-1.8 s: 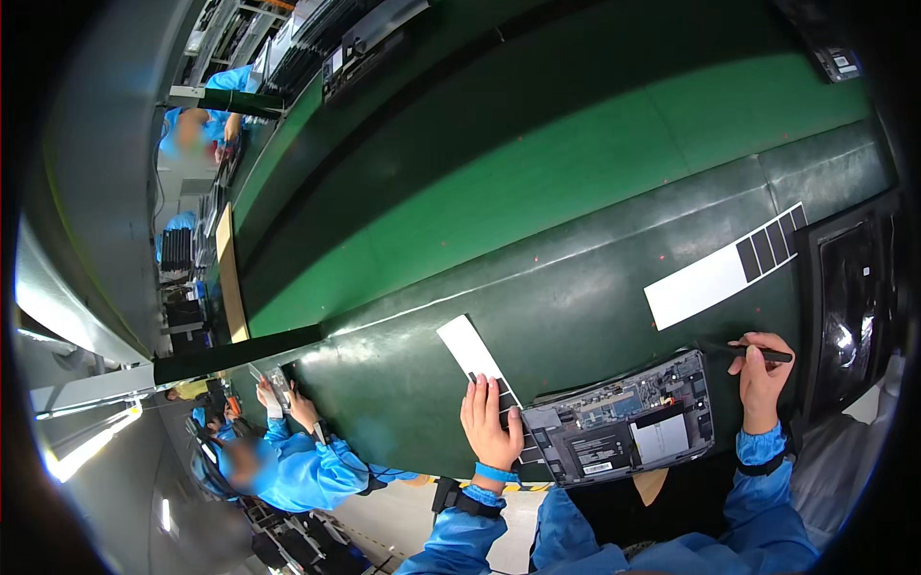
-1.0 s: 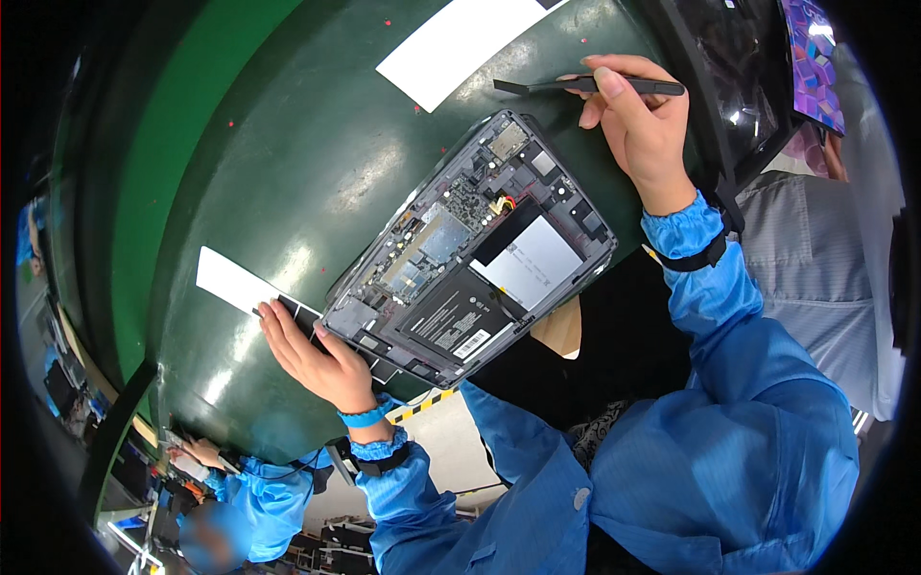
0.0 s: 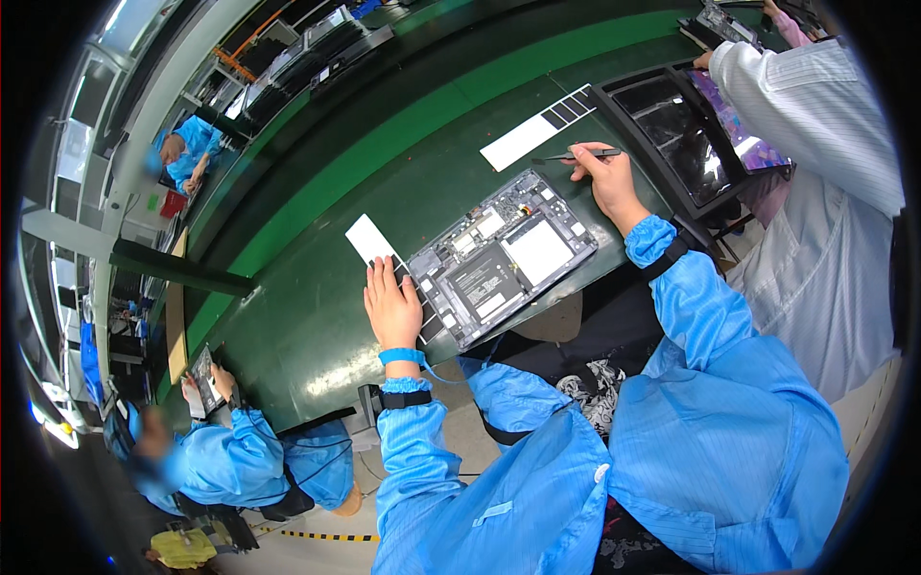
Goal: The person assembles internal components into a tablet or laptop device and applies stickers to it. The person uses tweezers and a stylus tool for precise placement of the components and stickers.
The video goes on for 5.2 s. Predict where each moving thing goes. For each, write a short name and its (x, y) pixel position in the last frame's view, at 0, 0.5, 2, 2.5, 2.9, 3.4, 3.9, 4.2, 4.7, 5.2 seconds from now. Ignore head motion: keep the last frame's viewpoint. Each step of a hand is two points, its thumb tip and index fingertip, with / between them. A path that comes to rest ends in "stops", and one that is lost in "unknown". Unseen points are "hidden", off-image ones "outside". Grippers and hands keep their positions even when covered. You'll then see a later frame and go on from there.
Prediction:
black tweezers: (583, 155) (585, 157) (583, 176) (583, 178) (583, 178) (561, 175) (564, 175) (562, 177) (546, 175) (569, 167)
small black sticker: (538, 161) (539, 165) (533, 187) (534, 189) (532, 190) hidden hidden hidden hidden (521, 179)
left hand: (404, 278)/(385, 257) (404, 287)/(385, 265) (407, 301)/(387, 277) (407, 303)/(387, 279) (406, 307)/(386, 282) (399, 308)/(367, 291) (404, 311)/(383, 289) (409, 326)/(387, 308) (433, 329)/(425, 311) (436, 291)/(424, 277)
right hand: (575, 148)/(570, 149) (578, 150)/(571, 147) (569, 171)/(566, 170) (570, 172)/(568, 173) (569, 174)/(565, 174) (543, 171)/(542, 171) (545, 172)/(540, 174) (542, 174)/(538, 178) (532, 171)/(527, 173) (556, 163)/(554, 163)

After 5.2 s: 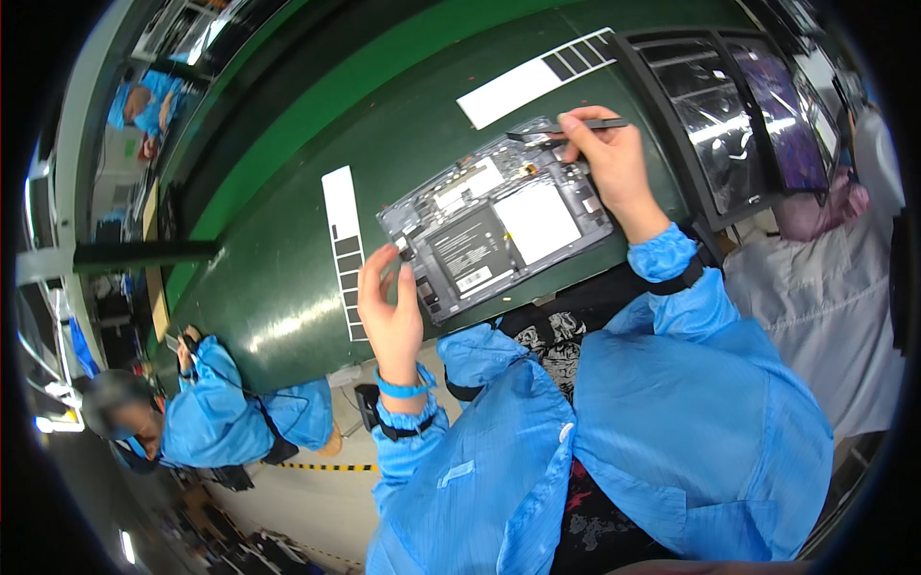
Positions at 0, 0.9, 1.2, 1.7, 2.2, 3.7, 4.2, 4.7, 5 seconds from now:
black tweezers: (578, 129) (517, 134) (515, 135) (515, 136) (515, 135) (492, 132) stops
small black sticker: (515, 137) (473, 170) (473, 171) (473, 171) (473, 171) hidden hidden hidden hidden
left hand: (403, 267)/(391, 248) (466, 170)/(458, 185) (466, 172)/(457, 185) (465, 174)/(459, 185) (465, 175)/(458, 187) (438, 175)/(422, 197) (443, 175)/(420, 204) stops
right hand: (563, 122)/(560, 120) (501, 138)/(505, 136) (497, 143)/(503, 139) (498, 144)/(501, 140) (496, 143)/(500, 141) (477, 142)/(481, 144) stops

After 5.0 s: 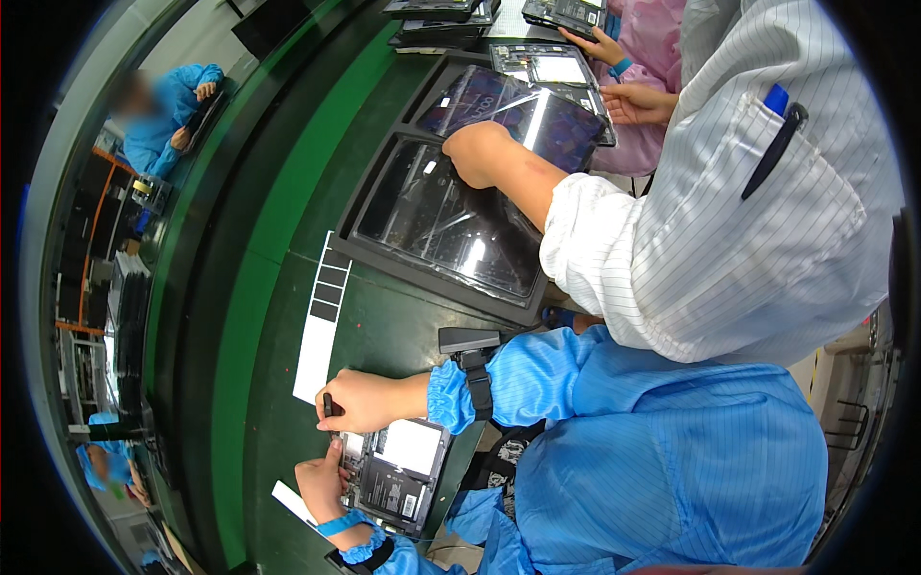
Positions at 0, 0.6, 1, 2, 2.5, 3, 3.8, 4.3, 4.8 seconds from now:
black tweezers: (328, 408) (333, 416) (334, 389) (320, 502) (304, 460) (345, 443) (342, 444) (344, 443) (342, 433)
white backing strip with black stickers: (296, 505) (296, 505) (314, 546) (351, 537) (346, 532) stops
small black sticker: hidden hidden hidden (334, 524) (306, 492) (344, 476) (340, 475) (339, 469) hidden
left hand: (335, 439)/(343, 473) (337, 446)/(343, 476) (365, 527)/(336, 521) (364, 511)/(310, 519) (356, 518)/(314, 518) (384, 488)/(339, 487) (389, 484)/(343, 479) (399, 467)/(341, 470) (384, 479)/(343, 477)
right hand: (323, 427)/(331, 421) (327, 434)/(328, 428) (325, 399)/(327, 393) (319, 516)/(321, 504) (298, 476)/(297, 466) (337, 457)/(336, 447) (334, 456)/(334, 447) (336, 455)/(335, 446) (330, 443)/(331, 435)

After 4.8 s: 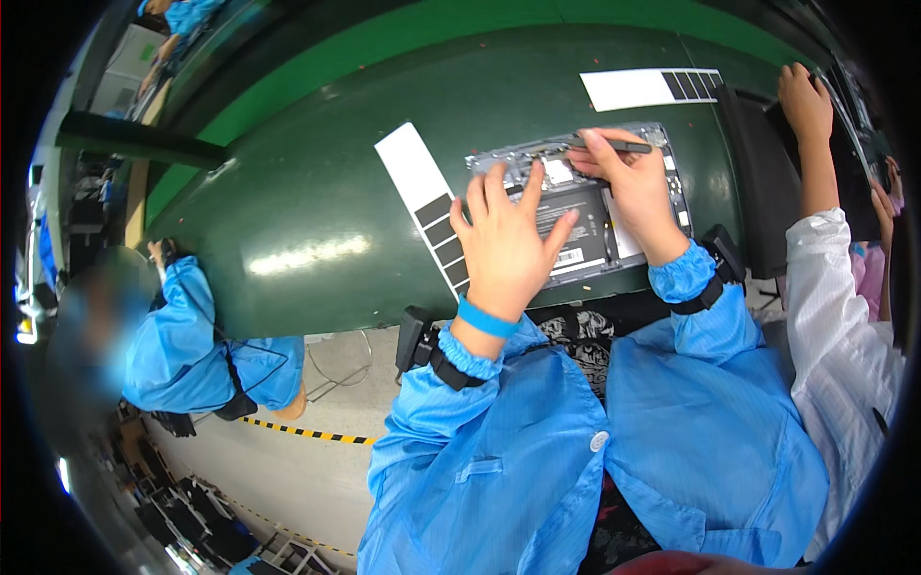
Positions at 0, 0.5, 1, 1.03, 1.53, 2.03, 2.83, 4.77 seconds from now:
black tweezers: (604, 145) (484, 176) (485, 183) (485, 183) (483, 181) (490, 178) (478, 171) (658, 148)
white backing strip with black stickers: (432, 208) (446, 220) (446, 222) (446, 223) (444, 223) (446, 222) (446, 225) (422, 212)
small black sticker: hidden hidden hidden hidden hidden (446, 203) (448, 200) (607, 167)
left hand: (561, 216)/(527, 169) (475, 242)/(443, 205) (467, 236)/(440, 203) (467, 235)/(440, 202) (468, 236)/(440, 202) (466, 234)/(439, 201) (466, 232)/(437, 199) (628, 241)/(632, 221)
right hand: (587, 137)/(578, 134) (466, 182)/(471, 175) (468, 187)/(471, 183) (467, 187)/(471, 182) (468, 188)/(471, 178) (468, 187)/(466, 178) (460, 188)/(461, 175) (643, 145)/(636, 143)

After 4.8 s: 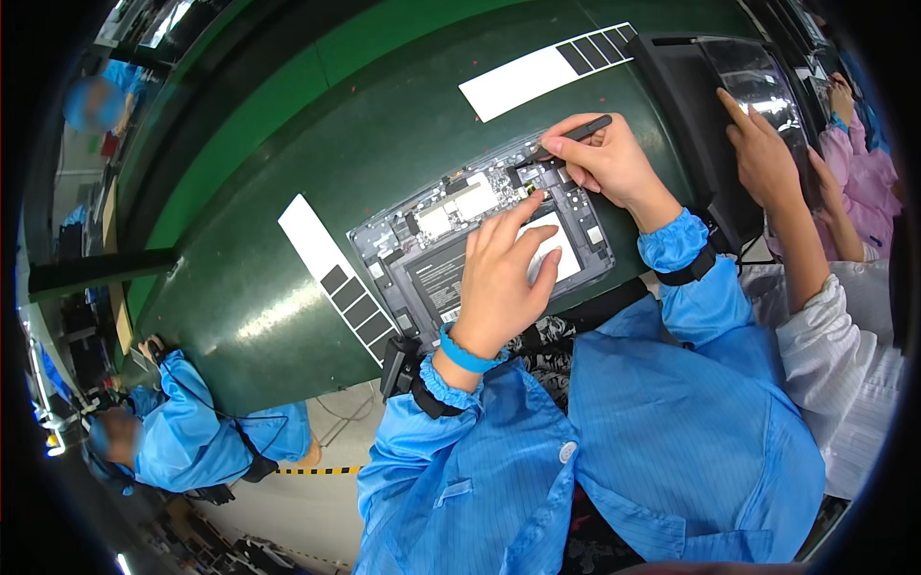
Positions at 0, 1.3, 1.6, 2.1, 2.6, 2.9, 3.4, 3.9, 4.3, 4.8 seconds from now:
open tablet with exposed battery and circuit board: (478, 247) (478, 247) (478, 247) (518, 206) (439, 2) (377, 8) outside stops
black tweezers: (567, 139) (580, 126) (615, 153) (642, 176) outside outside (593, 11) (591, 4) outside outside
white backing strip with black stickers: (338, 280) (338, 280) (338, 280) (338, 280) (359, 239) (373, 227) (410, 172) (427, 165) stops
left hand: (553, 254)/(553, 231) (576, 257)/(543, 191) (424, 325)/(389, 294) (442, 339)/(414, 288) (418, 287)/(380, 240) (441, 271)/(398, 227) (443, 187)/(415, 158) (457, 130)/(436, 90) (460, 127)/(439, 89) unknown
right hand: (548, 142)/(542, 141) (550, 123)/(533, 113) (620, 168)/(607, 148) (622, 193)/(625, 146) outside outside (577, 53)/(573, 21) (574, 48)/(573, 23) (590, 28)/(595, 10) (593, 29)/(597, 12)

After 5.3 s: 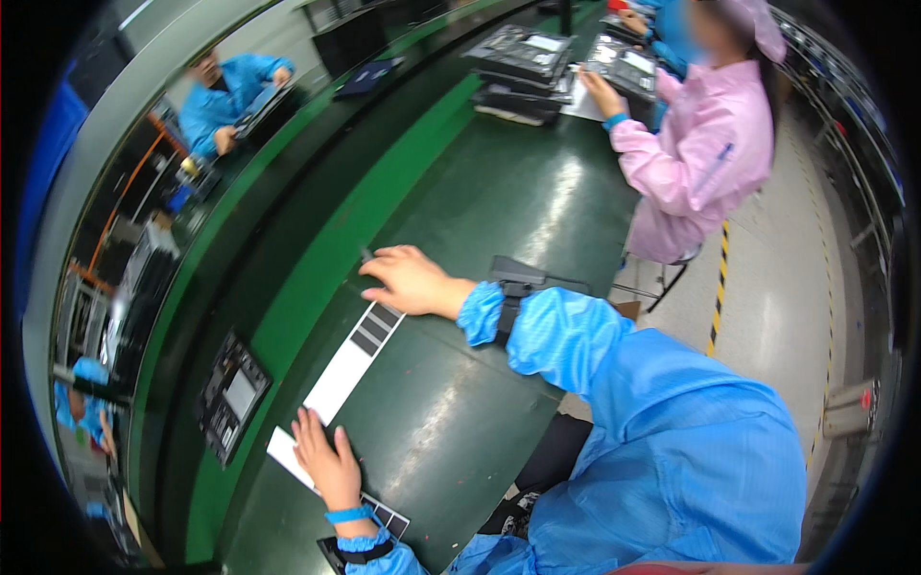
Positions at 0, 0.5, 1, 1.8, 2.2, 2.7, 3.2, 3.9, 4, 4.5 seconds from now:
black tweezers: (367, 257) (409, 235) (524, 270) (524, 274) (529, 285) stops
left hand: (339, 433)/(309, 410) (336, 419)/(312, 399) (442, 520)/(447, 510) (507, 450)/(504, 453) (482, 419)/(481, 419) (478, 452)/(473, 447) (491, 548)/(490, 534) (386, 527)/(355, 517) (378, 526)/(351, 516) (330, 433)/(301, 416)
right hand: (369, 297)/(366, 272) (391, 289)/(394, 245) (498, 305)/(500, 264) (499, 310)/(504, 265) (524, 319)/(528, 279) (511, 309)/(516, 270) (507, 303)/(511, 258) (503, 293)/(498, 250) (503, 293)/(498, 251) (515, 293)/(507, 248)

